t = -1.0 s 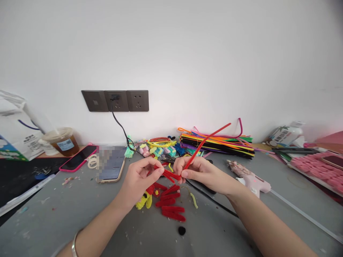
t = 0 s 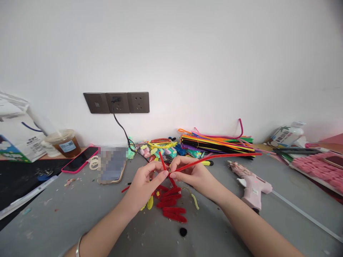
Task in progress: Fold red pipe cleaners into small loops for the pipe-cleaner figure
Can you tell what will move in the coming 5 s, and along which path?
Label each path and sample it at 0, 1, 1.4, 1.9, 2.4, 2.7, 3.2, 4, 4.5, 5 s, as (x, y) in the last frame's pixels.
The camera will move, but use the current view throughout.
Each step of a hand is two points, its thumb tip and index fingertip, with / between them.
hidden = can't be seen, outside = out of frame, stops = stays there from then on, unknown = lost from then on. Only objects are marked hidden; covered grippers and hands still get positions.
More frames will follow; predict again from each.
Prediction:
red pipe cleaner: (196, 163) (201, 142) (197, 142) (198, 141) (201, 146) (192, 161) (187, 170) (196, 160) (188, 159) (181, 152)
left hand: (168, 169)/(166, 178) (181, 185)/(175, 195) (182, 189)/(177, 199) (170, 177)/(173, 183) (165, 172)/(169, 177) (171, 171)/(168, 166) (165, 166)/(163, 162) (163, 166)/(163, 164) (164, 173)/(170, 176) (171, 176)/(173, 184)
right hand: (169, 174)/(173, 173) (176, 173)/(175, 175) (177, 174)/(176, 174) (172, 165)/(176, 167) (176, 160)/(177, 160) (173, 164)/(177, 167) (167, 170)/(170, 176) (169, 163)/(173, 169) (167, 166)/(170, 179) (170, 167)/(173, 173)

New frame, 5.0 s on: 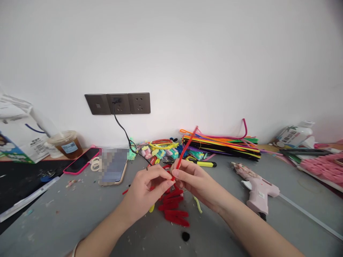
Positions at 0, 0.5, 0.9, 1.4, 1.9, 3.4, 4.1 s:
red pipe cleaner: (183, 154) (207, 177) (204, 195) (194, 167) (184, 157) (174, 190) (178, 163)
left hand: (173, 179)/(175, 187) (170, 168)/(167, 177) (166, 165)/(163, 174) (165, 173)/(167, 172) (170, 176)/(169, 179) (161, 164)/(159, 166) (172, 173)/(164, 176)
right hand: (171, 170)/(175, 176) (172, 170)/(174, 174) (167, 179)/(164, 180) (171, 168)/(171, 174) (177, 160)/(179, 168) (163, 190)/(163, 182) (176, 164)/(176, 165)

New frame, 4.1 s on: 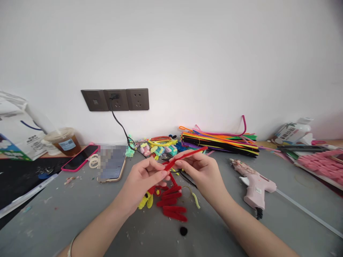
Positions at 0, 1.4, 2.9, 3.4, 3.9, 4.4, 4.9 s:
red pipe cleaner: (177, 160) (171, 181) (163, 176) (166, 167) (168, 169) stops
left hand: (170, 170)/(163, 173) (175, 176)/(171, 181) (158, 162)/(155, 159) (168, 172)/(165, 167) (165, 173)/(166, 177) (168, 174)/(168, 176) (169, 174)/(167, 177)
right hand: (174, 160)/(174, 162) (169, 170)/(172, 176) (164, 183)/(161, 178) (171, 164)/(169, 168) (169, 166)/(171, 168) (168, 168)/(170, 171) (168, 164)/(170, 169)

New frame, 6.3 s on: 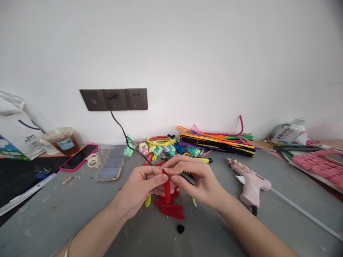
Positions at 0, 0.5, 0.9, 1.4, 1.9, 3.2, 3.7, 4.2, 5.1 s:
red pipe cleaner: (167, 188) (167, 205) (169, 204) (153, 171) (160, 185) (163, 185) (163, 185) (165, 185) (164, 169)
red pipe cleaner: hidden hidden hidden hidden hidden (147, 159) (126, 106) (202, 148) (196, 157)
left hand: (171, 173)/(169, 183) (177, 193)/(177, 203) (179, 190)/(176, 199) (163, 170)/(160, 169) (167, 184)/(169, 186) (127, 150)/(126, 149) (122, 138)/(118, 141) (161, 184)/(166, 182) (161, 167)/(160, 167)
right hand: (172, 175)/(169, 182) (173, 190)/(172, 189) (171, 184)/(173, 187) (170, 169)/(173, 174) (175, 161)/(178, 164) (171, 173)/(165, 174) (164, 174)/(160, 169) (185, 144)/(194, 156) (170, 160)/(174, 165)

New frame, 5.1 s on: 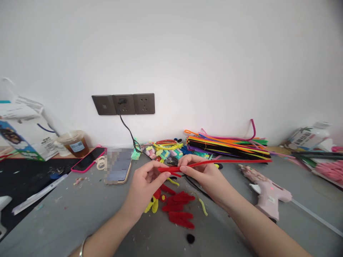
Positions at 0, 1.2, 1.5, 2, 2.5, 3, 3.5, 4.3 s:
red pipe cleaner: (173, 174) (179, 191) (177, 188) (181, 189) stops
red pipe cleaner: (206, 163) (199, 167) (195, 162) (205, 167) (193, 156) (197, 161) (201, 152) (204, 156)
left hand: (170, 172)/(168, 171) (175, 176)/(170, 182) (174, 174)/(171, 179) (178, 176)/(172, 186) (178, 180)/(169, 190) (187, 217)/(177, 219) (174, 183)/(173, 181) (168, 177)/(169, 179)
right hand: (179, 165)/(183, 170) (189, 189)/(191, 194) (188, 179)/(188, 185) (174, 177)/(177, 179) (182, 170)/(181, 171) (181, 192)/(183, 190) (178, 169)/(181, 167) (179, 166)/(180, 164)

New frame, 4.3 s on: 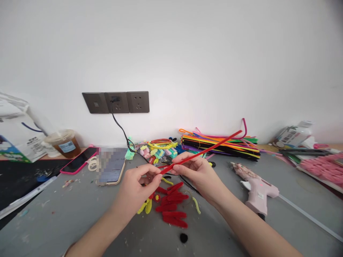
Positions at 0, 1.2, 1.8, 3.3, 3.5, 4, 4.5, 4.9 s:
red pipe cleaner: (197, 155) (186, 173) (187, 174) (190, 168) (189, 169) (185, 159) (184, 157) (197, 156)
left hand: (162, 177)/(162, 179) (163, 169)/(164, 173) (163, 171)/(167, 176) (184, 203)/(170, 212) (186, 208)/(174, 215) (171, 179)/(172, 184) (172, 188)/(177, 197) (167, 173)/(168, 167)
right hand: (172, 166)/(174, 164) (164, 174)/(166, 180) (163, 176)/(168, 184) (178, 185)/(180, 186) (176, 188)/(181, 185) (173, 172)/(176, 169) (171, 172)/(172, 173) (178, 161)/(181, 166)

